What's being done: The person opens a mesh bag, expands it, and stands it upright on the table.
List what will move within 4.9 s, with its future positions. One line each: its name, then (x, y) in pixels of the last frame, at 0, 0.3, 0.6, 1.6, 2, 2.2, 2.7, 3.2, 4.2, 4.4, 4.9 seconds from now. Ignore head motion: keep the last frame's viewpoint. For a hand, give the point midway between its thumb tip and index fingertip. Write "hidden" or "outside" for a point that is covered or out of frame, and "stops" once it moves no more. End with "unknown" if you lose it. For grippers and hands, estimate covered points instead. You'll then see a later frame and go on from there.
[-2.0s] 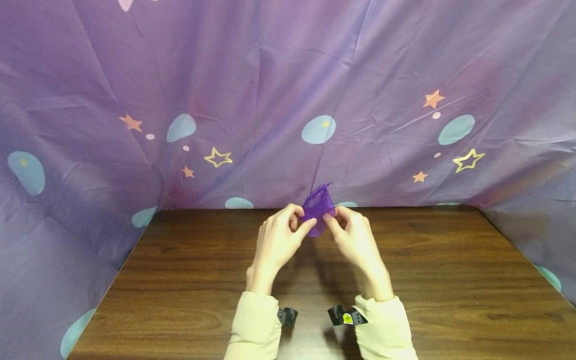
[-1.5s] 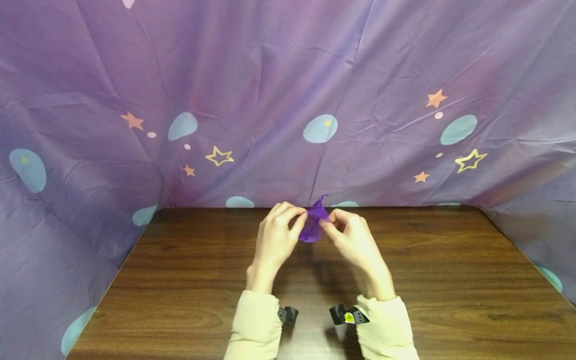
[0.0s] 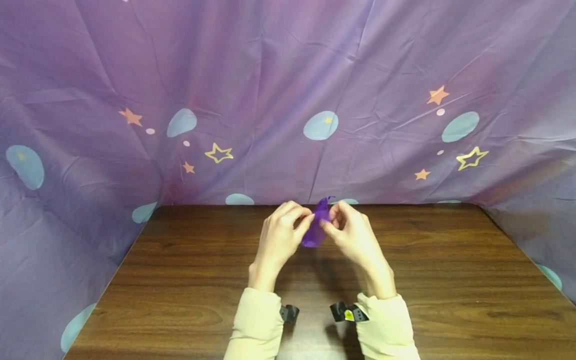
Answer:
purple mesh drawstring bag: (317, 225) (314, 227) (314, 223) (311, 230) (310, 228) (311, 233) (312, 234) (313, 244) (310, 241) (309, 237) (316, 227)
left hand: (320, 215) (319, 215) (316, 214) (315, 217) (313, 217) (313, 219) (316, 219) (315, 223) (314, 222) (314, 222) (311, 231)
right hand: (332, 220) (325, 215) (332, 211) (324, 220) (325, 219) (321, 219) (324, 219) (319, 222) (323, 221) (325, 221) (332, 217)

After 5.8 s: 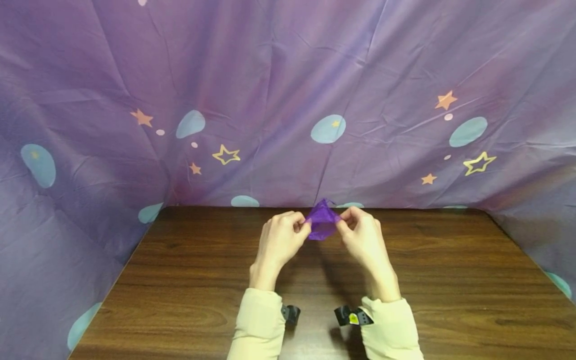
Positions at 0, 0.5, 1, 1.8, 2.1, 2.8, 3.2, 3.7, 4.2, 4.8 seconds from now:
purple mesh drawstring bag: (321, 221) (320, 219) (325, 211) (322, 200) (323, 204) (324, 220) (319, 228) (319, 233) stops
left hand: (314, 226) (316, 221) (328, 234) (320, 221) (319, 221) (324, 217) (320, 218) (324, 219) (325, 219) (325, 226)
right hand: (345, 221) (343, 220) (347, 213) (345, 205) (344, 210) (342, 220) (343, 223) (336, 219) (333, 222) (330, 221)

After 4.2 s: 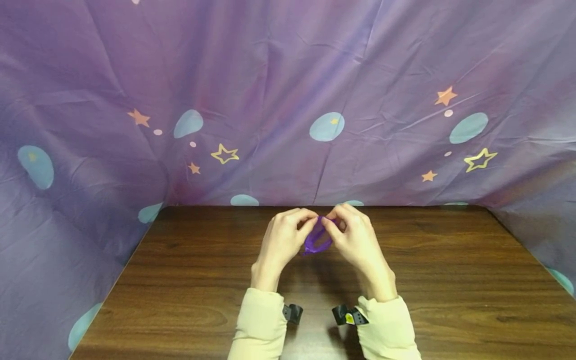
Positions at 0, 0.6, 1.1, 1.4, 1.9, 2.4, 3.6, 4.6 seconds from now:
left hand: (325, 217) (325, 225) (322, 229) (319, 224) (324, 223) (321, 221) (317, 214) (323, 221)

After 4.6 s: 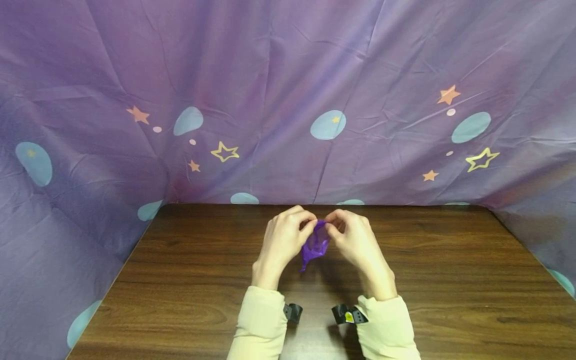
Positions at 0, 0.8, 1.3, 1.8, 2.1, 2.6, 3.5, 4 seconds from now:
purple mesh drawstring bag: (315, 244) (315, 244) (316, 242) (314, 230) (314, 226) (315, 208) (318, 203) (315, 210)
left hand: (324, 220) (323, 221) (323, 220) (315, 211) (319, 210) (318, 202) (307, 196) (308, 206)
right hand: (334, 223) (331, 226) (331, 227) (335, 233) (330, 224) (332, 219) (339, 209) (336, 214)

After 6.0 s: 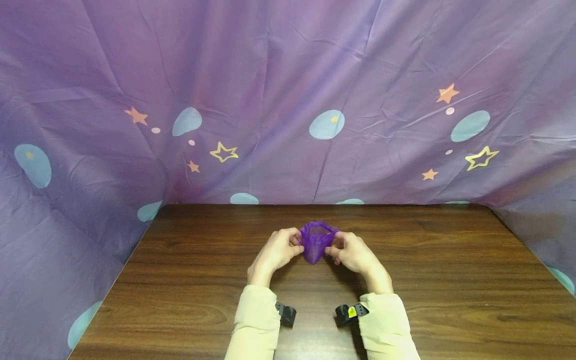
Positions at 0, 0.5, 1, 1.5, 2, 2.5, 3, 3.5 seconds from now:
left hand: (311, 244) (309, 244) (310, 245) (309, 230) (322, 223) (322, 229) (322, 223) (322, 223)
right hand: (335, 249) (338, 245) (347, 237) (354, 229) (335, 225) (332, 230) (333, 219) (338, 217)

